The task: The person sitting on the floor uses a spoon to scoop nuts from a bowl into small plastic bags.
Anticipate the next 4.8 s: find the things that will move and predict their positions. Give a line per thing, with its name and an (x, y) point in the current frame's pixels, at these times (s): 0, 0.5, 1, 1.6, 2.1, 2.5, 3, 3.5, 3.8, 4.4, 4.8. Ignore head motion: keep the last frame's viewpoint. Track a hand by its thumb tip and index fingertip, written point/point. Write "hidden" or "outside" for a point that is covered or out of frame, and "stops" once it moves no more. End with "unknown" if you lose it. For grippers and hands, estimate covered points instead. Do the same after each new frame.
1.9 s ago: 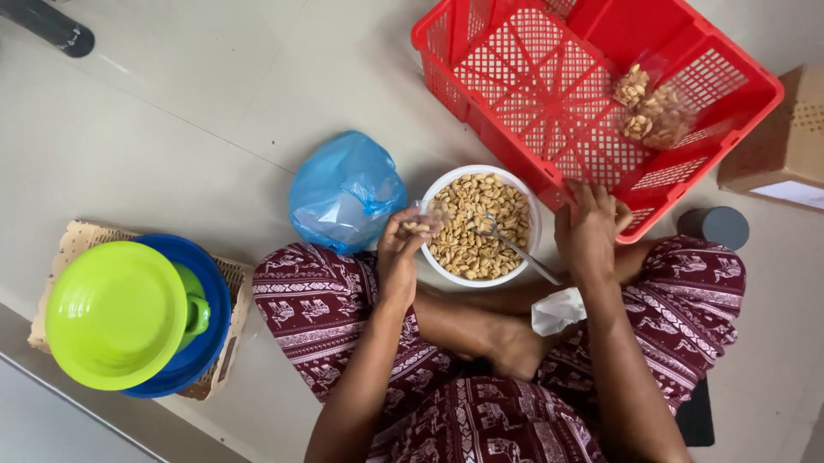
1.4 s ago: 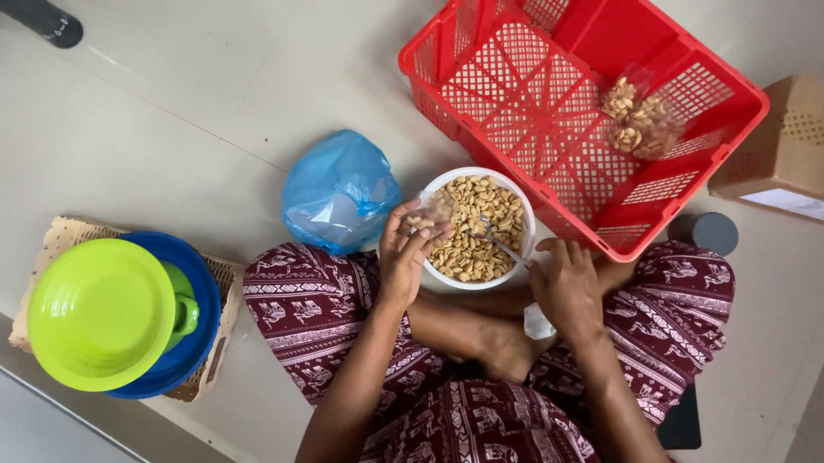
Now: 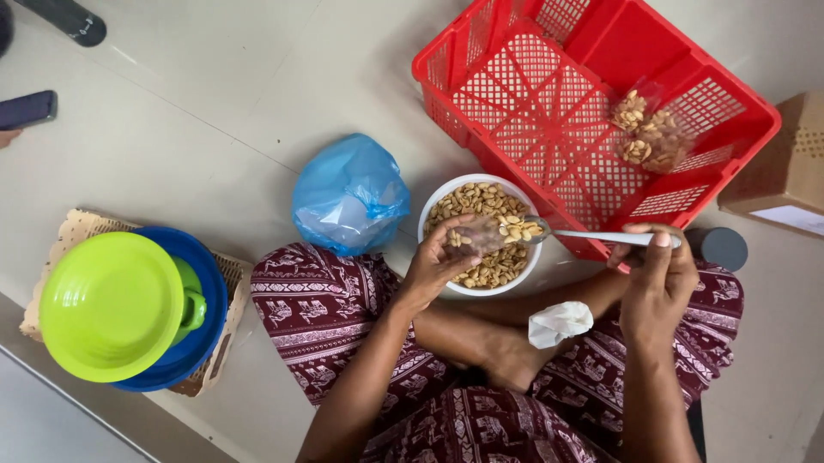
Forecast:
metal spoon: (586, 234) (564, 220) (567, 210) (546, 223) (527, 229) (538, 221) (551, 234) (575, 227) (567, 231) (537, 247) (573, 245)
small clear plastic bag: (472, 235) (471, 234) (472, 230) (466, 236) (459, 236) (454, 223) (456, 231) (468, 232) (466, 236) (457, 244) (464, 241)
left hand: (480, 262)/(474, 219) (477, 258)/(471, 217) (473, 256)/(465, 216) (472, 256)/(468, 217) (466, 255)/(465, 219) (442, 229)/(450, 205) (447, 225)/(455, 213) (457, 240)/(460, 225) (467, 249)/(468, 227) (471, 258)/(467, 222) (469, 251)/(468, 223)
right hand: (664, 233)/(629, 230) (604, 217)/(583, 212) (619, 202)/(596, 201) (603, 219)/(574, 216) (570, 221)/(547, 221) (571, 225)/(556, 221) (614, 227)/(587, 225) (635, 232)/(613, 226) (629, 239)/(608, 233) (595, 244)/(571, 241) (627, 249)/(609, 242)

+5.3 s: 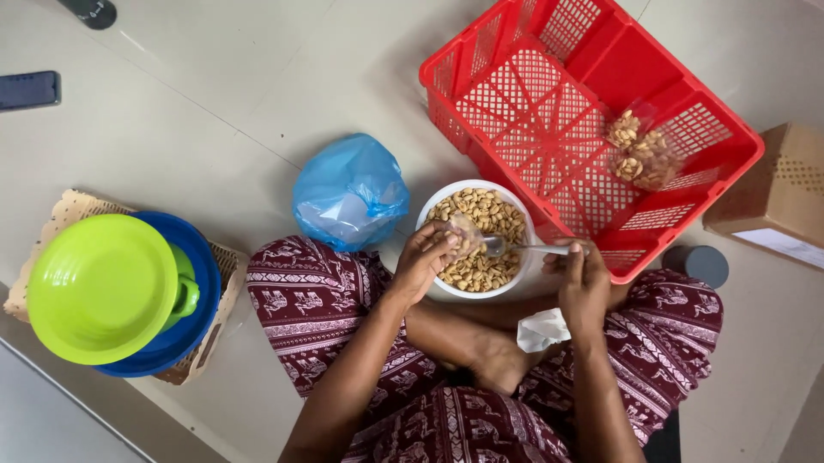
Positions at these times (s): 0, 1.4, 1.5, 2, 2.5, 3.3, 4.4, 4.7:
metal spoon: (529, 247) (568, 233) (561, 236) (543, 232) (516, 256) stops
small clear plastic bag: (458, 237) (468, 233) (466, 235) (449, 228) (460, 232) (478, 259) (482, 255) (512, 233)
left hand: (453, 238)/(454, 228) (471, 255)/(469, 221) (471, 255)/(471, 222) (447, 230)/(449, 215) (459, 236)/(458, 206) (487, 266)/(488, 254) (483, 256)/(489, 253) (472, 250)/(480, 232)
right hand: (581, 247)/(559, 244) (629, 249)/(610, 239) (616, 250)/(599, 242) (583, 241)/(570, 233) (538, 285)/(544, 271) (483, 266)/(486, 256) (486, 251)/(489, 250) (527, 230)/(526, 227)

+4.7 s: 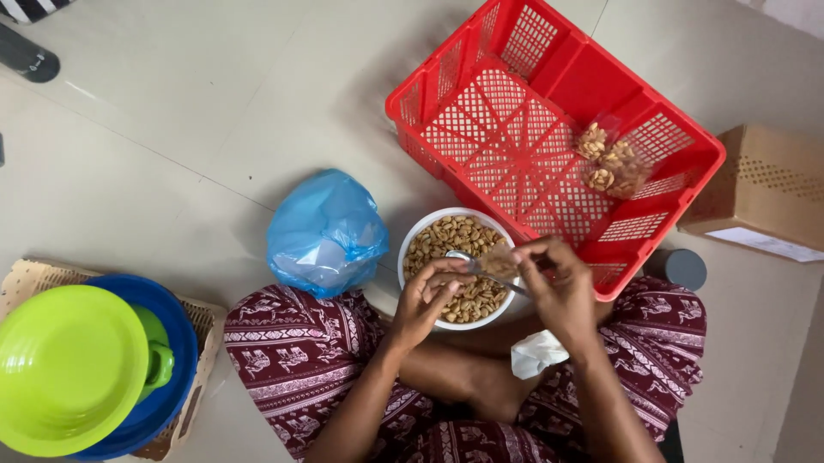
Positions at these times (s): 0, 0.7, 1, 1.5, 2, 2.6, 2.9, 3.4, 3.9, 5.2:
small clear plastic bag: (497, 262) (596, 144) (593, 142) (595, 144) (591, 155) stops
left hand: (458, 282)/(464, 263) (437, 269)/(437, 252) (439, 264)/(439, 250) (440, 264)/(439, 249) (435, 271)/(450, 266) (351, 253)/(332, 237) (343, 254)/(327, 234) (354, 258)/(347, 245) (346, 249)/(330, 226) (307, 235)/(293, 228)
right hand: (511, 259)/(510, 256) (615, 132)/(606, 134) (609, 134)/(620, 123) (618, 140)/(633, 128) (606, 213)/(598, 195) (675, 315)/(667, 301) (665, 312)/(664, 304) (664, 310)/(656, 297) (662, 311)/(654, 298) (658, 305)/(648, 294)

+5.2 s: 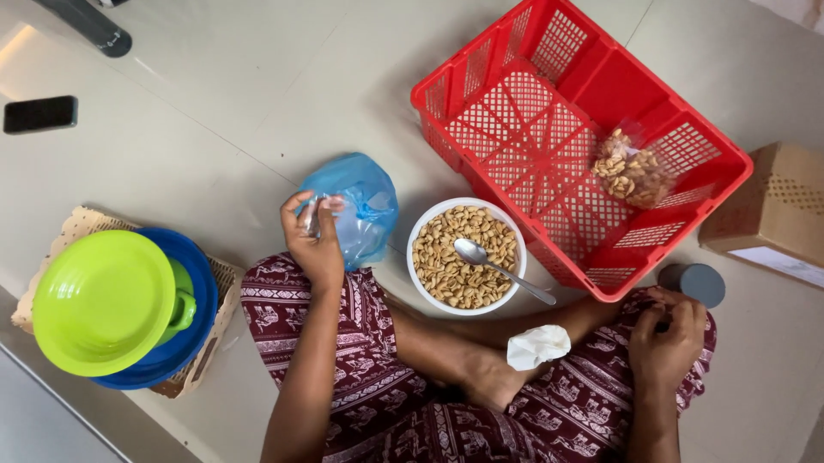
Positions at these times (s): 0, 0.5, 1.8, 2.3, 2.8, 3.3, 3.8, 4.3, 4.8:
small clear plastic bag: (324, 216) (332, 218) (360, 216) (439, 237) (435, 243) (452, 251) (462, 259) (467, 266) (465, 266)
left hand: (325, 203)/(313, 193) (328, 201)/(320, 199) (355, 205)/(351, 191) (450, 237)/(445, 221) (449, 240)/(445, 235) (468, 255)/(458, 239) (469, 267)/(473, 241) (472, 275)/(481, 250) (473, 274)/(485, 241)
right hand: (662, 310)/(654, 297) (665, 314)/(653, 297) (663, 308)/(653, 293) (661, 305)/(652, 291) (662, 305)/(652, 295) (501, 281)/(491, 264) (468, 274)/(472, 268) (460, 275)/(467, 276) (463, 271)/(459, 272)

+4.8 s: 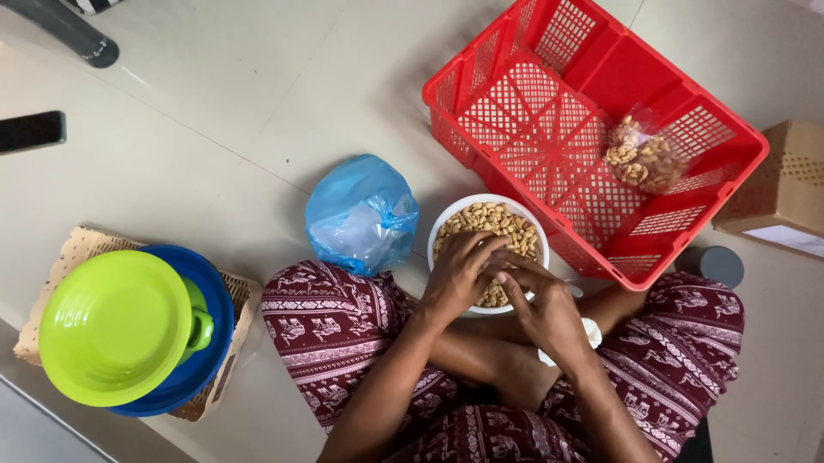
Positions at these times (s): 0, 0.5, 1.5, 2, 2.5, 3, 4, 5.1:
metal spoon: (533, 271) (533, 271) (533, 271) (533, 271) (533, 271) (533, 271) (533, 267) (546, 251)
small clear plastic bag: (494, 266) (491, 271) (487, 266) (489, 268) (496, 278) (500, 277) (487, 253) (475, 243)
left hand: (499, 273)/(511, 239) (486, 279)/(505, 242) (492, 269)/(506, 246) (494, 279)/(509, 252) (505, 280)/(522, 256) (502, 280)/(519, 248) (497, 261)/(496, 240) (493, 254)/(487, 230)
right hand: (497, 272)/(490, 273) (486, 283)/(482, 273) (500, 278)/(487, 270) (493, 288)/(484, 287) (492, 292)/(490, 271) (494, 296)/(488, 271) (550, 292)/(563, 270) (570, 252)/(552, 254)

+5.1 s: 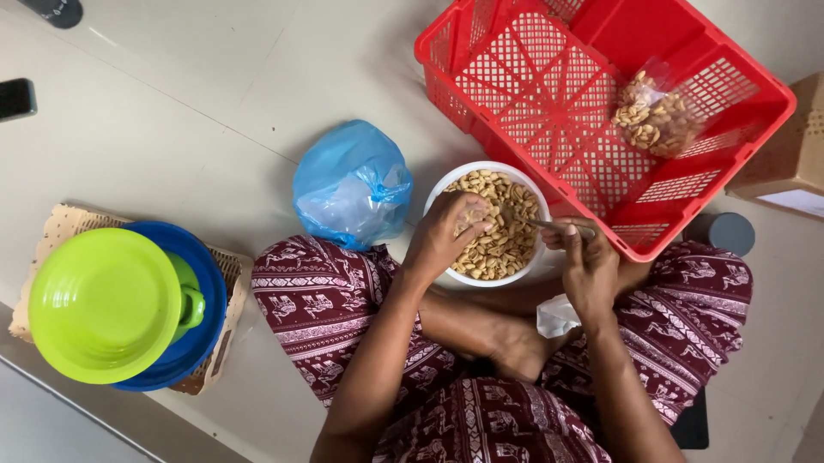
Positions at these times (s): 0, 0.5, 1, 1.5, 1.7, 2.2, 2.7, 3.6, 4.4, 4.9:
metal spoon: (547, 225) (575, 229) (582, 224) (561, 205) (561, 207) (567, 225) (570, 230) (611, 191) (611, 199) (571, 198)
small clear plastic bag: (472, 216) (477, 215) (486, 222) (493, 217) (492, 220) (474, 202) (473, 203) (497, 213) stops
left hand: (491, 227)/(485, 202) (491, 231)/(485, 205) (493, 232)/(490, 205) (500, 238)/(497, 195) (500, 237)/(498, 209) (488, 213)/(487, 190) (485, 212)/(483, 184) (484, 228)/(492, 207) (471, 222)/(484, 204) (481, 224)/(491, 207)
right hand: (574, 224)/(554, 227) (625, 226)/(604, 222) (632, 216)/(610, 220) (587, 206)/(578, 196) (589, 207)/(580, 201) (598, 213)/(587, 215) (618, 229)/(599, 223) (678, 185)/(649, 182) (678, 189)/(654, 194) (610, 196)/(594, 193)

